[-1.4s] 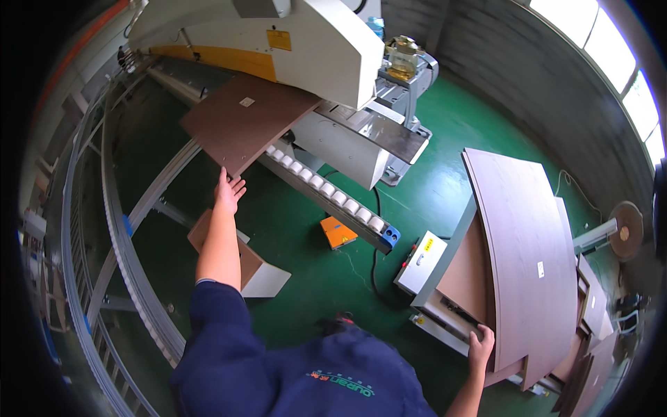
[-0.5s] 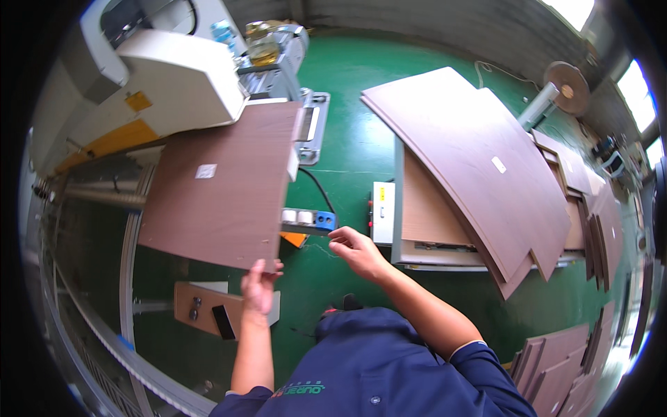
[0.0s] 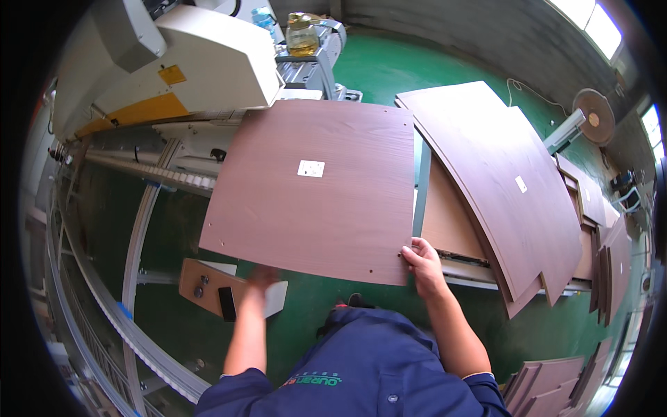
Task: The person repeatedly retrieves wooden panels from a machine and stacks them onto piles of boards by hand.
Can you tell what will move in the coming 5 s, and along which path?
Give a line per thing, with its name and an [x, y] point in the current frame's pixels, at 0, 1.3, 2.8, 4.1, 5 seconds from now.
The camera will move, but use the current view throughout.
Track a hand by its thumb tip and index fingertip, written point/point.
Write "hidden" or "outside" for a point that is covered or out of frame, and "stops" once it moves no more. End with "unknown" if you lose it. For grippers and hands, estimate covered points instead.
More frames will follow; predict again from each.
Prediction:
square brown wooden panel: [313, 188] [574, 268] [620, 268] stops
left hand: [266, 263]/[272, 266] [532, 209]/[519, 216] [512, 262]/[512, 250] [370, 339]/[369, 345] [263, 283]/[270, 289]
right hand: [403, 247]/[405, 241] [561, 343]/[555, 345] [587, 274]/[589, 271] [488, 245]/[492, 234] [475, 235]/[478, 224]

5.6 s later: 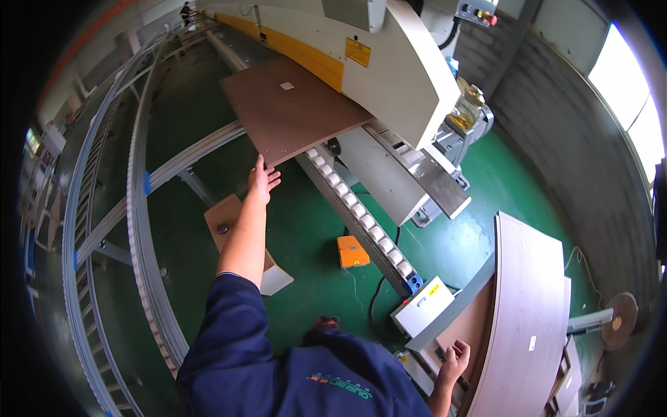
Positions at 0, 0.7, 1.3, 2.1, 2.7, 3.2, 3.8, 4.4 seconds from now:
large brown wooden panel: [290, 104] [311, 124] [353, 175] [425, 259] [502, 351] outside [500, 416] [509, 409]
left hand: [262, 155]/[265, 163] [315, 215]/[316, 213] [375, 289]/[378, 287] [302, 197]/[281, 180] [315, 188]/[297, 197] [421, 235]/[398, 233] [484, 257]/[465, 252] [492, 371]/[494, 366]
right hand: [450, 349]/[456, 343] [416, 321]/[418, 315] [400, 300]/[395, 295] [448, 369]/[446, 362] [472, 381]/[462, 390] outside outside outside

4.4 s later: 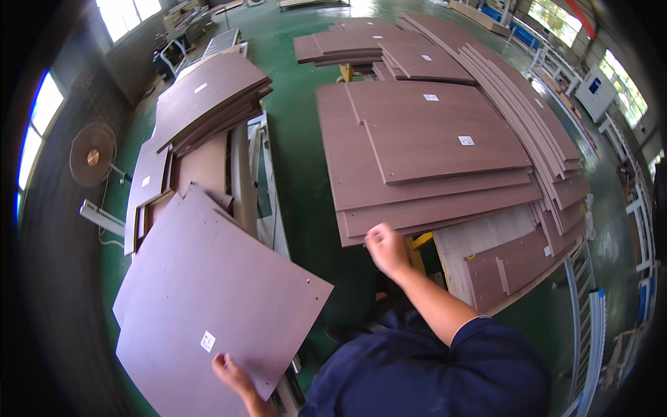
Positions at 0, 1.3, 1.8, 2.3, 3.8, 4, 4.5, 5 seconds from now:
large brown wooden panel: [217, 323] [256, 246] [256, 246] [256, 246] [256, 246] [256, 246] [256, 246] [217, 340]
narrow brown wooden panel: hidden [476, 216] [506, 267] [526, 180] [556, 125] [545, 112] hidden hidden
left hand: [227, 355]/[223, 354] [386, 241]/[380, 222] [417, 285]/[411, 266] [477, 189]/[468, 179] [519, 174]/[524, 166] [489, 205]/[491, 198] [383, 277]/[377, 273] [221, 414]/outside
right hand: [370, 236]/[373, 235] [487, 252]/[494, 250] [509, 302]/[516, 300] [551, 200]/[554, 201] [584, 184]/[580, 194] [572, 167]/[568, 179] [514, 168]/[513, 168] [299, 254]/[302, 246]

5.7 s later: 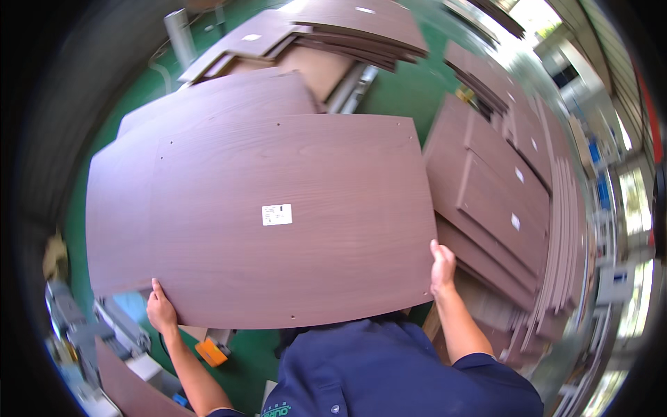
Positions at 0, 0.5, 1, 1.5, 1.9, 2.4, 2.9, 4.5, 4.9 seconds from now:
large brown wooden panel: [287, 219] [486, 213] [510, 201] [489, 199] [489, 199] hidden hidden hidden hidden
grooved brown wooden panel: [130, 388] [130, 388] [130, 388] [130, 388] [130, 388] outside outside [555, 214] [563, 200]
left hand: [156, 280]/[163, 288] [385, 171]/[361, 187] [451, 184]/[438, 178] [435, 225]/[422, 213] outside outside outside [457, 154]/[439, 149] [467, 161]/[446, 155]
right hand: [436, 242]/[431, 256] [532, 281]/[522, 289] [533, 266]/[539, 268] [506, 243]/[511, 239] [290, 327]/[282, 320] [178, 382]/[177, 371] [192, 362]/[185, 353] [515, 276]/[511, 278] [519, 278]/[517, 278]

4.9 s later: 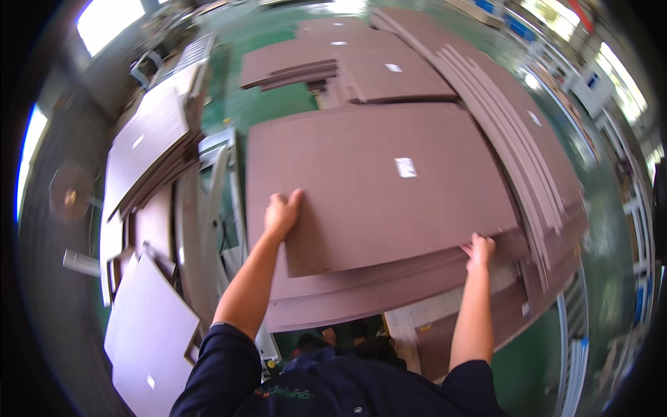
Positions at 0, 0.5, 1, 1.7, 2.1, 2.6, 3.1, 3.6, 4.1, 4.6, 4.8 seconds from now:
grooved brown wooden panel: [394, 186] [359, 230] stops
small square brown wooden panel: hidden hidden hidden outside outside outside [164, 382] [154, 387] [153, 376] [154, 389] [154, 389]
left hand: [301, 193]/[283, 202] [272, 300]/[266, 300] outside outside outside outside outside [204, 402]/[199, 406] outside/[229, 416] outside outside
right hand: [475, 234]/[475, 233] [410, 269]/[411, 265] [264, 387]/[260, 386] outside outside [238, 409]/[223, 393] [200, 366]/[199, 356] [209, 368]/[188, 355] [196, 345]/[176, 332] [202, 380]/[190, 372] [208, 405]/[196, 398]

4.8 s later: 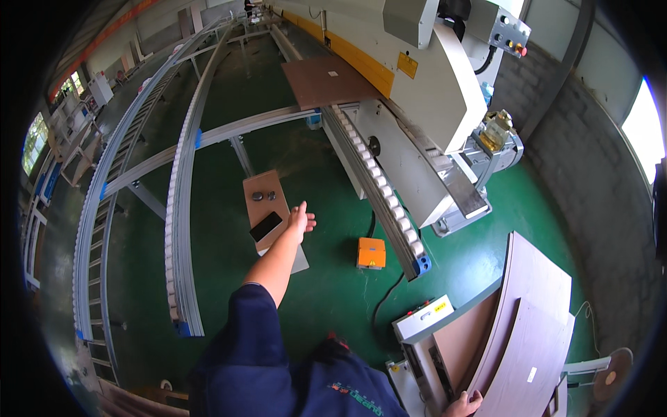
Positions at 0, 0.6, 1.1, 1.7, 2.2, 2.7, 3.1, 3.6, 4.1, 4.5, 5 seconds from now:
square brown wooden panel: [329, 81] [329, 81] [368, 117] [426, 161] [481, 229] [475, 281] [498, 333] outside outside [532, 406] outside
left hand: [304, 203]/[306, 210] [316, 145]/[314, 155] [337, 171]/[340, 174] [366, 234]/[369, 234] [396, 310]/[402, 309] [330, 171]/[319, 160] [366, 185]/[353, 194] [478, 269]/[458, 264] [514, 289]/[501, 279] [498, 342]/[515, 323] [487, 355]/[501, 343]
right hand: [466, 393]/[478, 392] [460, 389]/[468, 388] [443, 377]/[448, 374] [408, 297]/[409, 293] [426, 307]/[426, 300] [443, 352]/[445, 348] [439, 387]/[445, 380] outside outside outside unknown

